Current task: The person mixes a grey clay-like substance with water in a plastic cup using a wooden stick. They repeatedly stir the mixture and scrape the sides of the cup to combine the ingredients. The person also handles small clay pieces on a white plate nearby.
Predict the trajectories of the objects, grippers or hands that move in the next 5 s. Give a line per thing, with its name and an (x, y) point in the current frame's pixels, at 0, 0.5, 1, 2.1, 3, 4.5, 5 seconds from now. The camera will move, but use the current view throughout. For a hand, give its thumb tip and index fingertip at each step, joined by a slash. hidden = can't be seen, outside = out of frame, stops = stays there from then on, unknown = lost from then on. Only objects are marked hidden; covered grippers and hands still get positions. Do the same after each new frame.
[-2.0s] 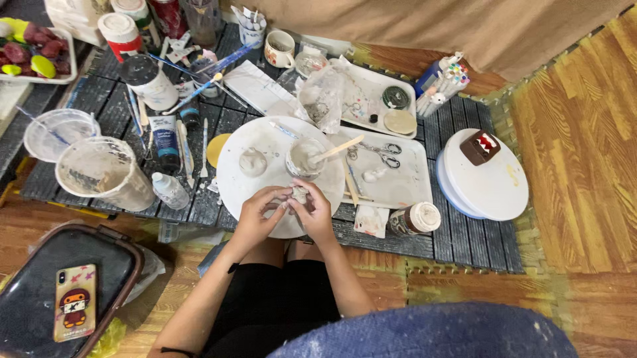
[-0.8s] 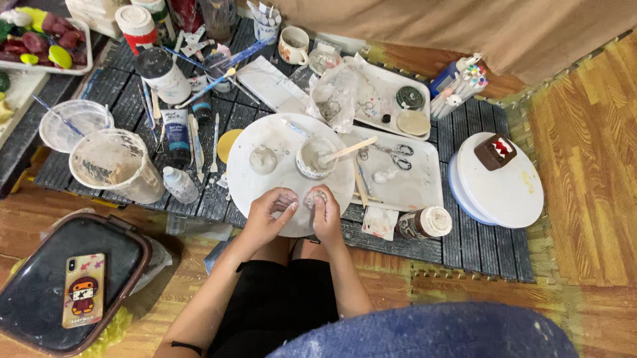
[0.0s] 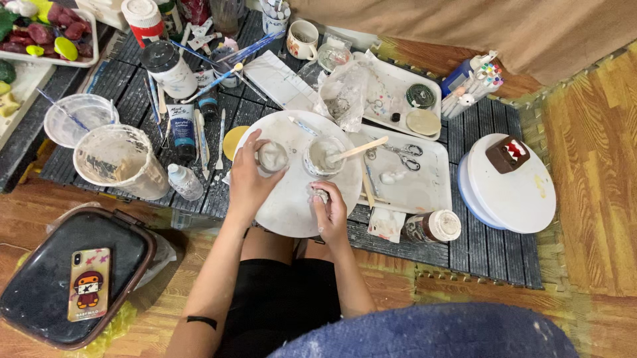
rough grey clay lump: (318, 194) (314, 194) (314, 195) (327, 194) (313, 206) (309, 203) (307, 192)
smooth rounded grey clay figure: (272, 156) (269, 153) (272, 166) (260, 165) stops
left hand: (287, 168)/(258, 129) (286, 168)/(254, 132) (284, 178)/(265, 154) (270, 181)/(236, 139) (306, 214)/(316, 196) (303, 203)/(307, 195) (296, 196)/(301, 183)
right hand: (315, 196)/(314, 184) (311, 195)/(307, 187) (310, 196)/(306, 188) (316, 197)/(330, 180) (308, 202)/(313, 200) (314, 199)/(311, 191) (320, 198)/(319, 183)

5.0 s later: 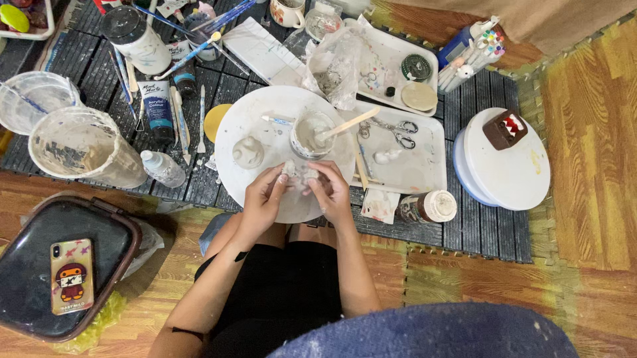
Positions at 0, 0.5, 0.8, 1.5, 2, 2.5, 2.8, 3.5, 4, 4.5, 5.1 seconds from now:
rough grey clay lump: (298, 174) (299, 180) (300, 181) (297, 176) (299, 178) (298, 184) (300, 178) (297, 183) (295, 184) (278, 176) (273, 167)
flat wooden stirring stick: (349, 123) (349, 123) (349, 123) (349, 123) (349, 123) (349, 123) (349, 123) (349, 123) (349, 123) (349, 123) (357, 136)
left hand: (286, 179)/(291, 164) (299, 196)/(298, 172) (293, 195)/(293, 174) (297, 184)/(291, 171) (293, 184)/(285, 159) (291, 185)/(293, 175) (294, 186)/(295, 166) (291, 188)/(291, 174) (290, 190)/(292, 176) (280, 178)/(279, 168) (278, 187)/(271, 149)
right hand: (311, 180)/(309, 164) (303, 189)/(305, 170) (301, 188)/(298, 169) (306, 179)/(301, 163) (304, 187)/(304, 168) (301, 183)/(304, 180) (306, 180)/(301, 167) (306, 180)/(299, 170) (301, 187)/(303, 183) (342, 175)/(331, 170) (358, 128)/(352, 132)

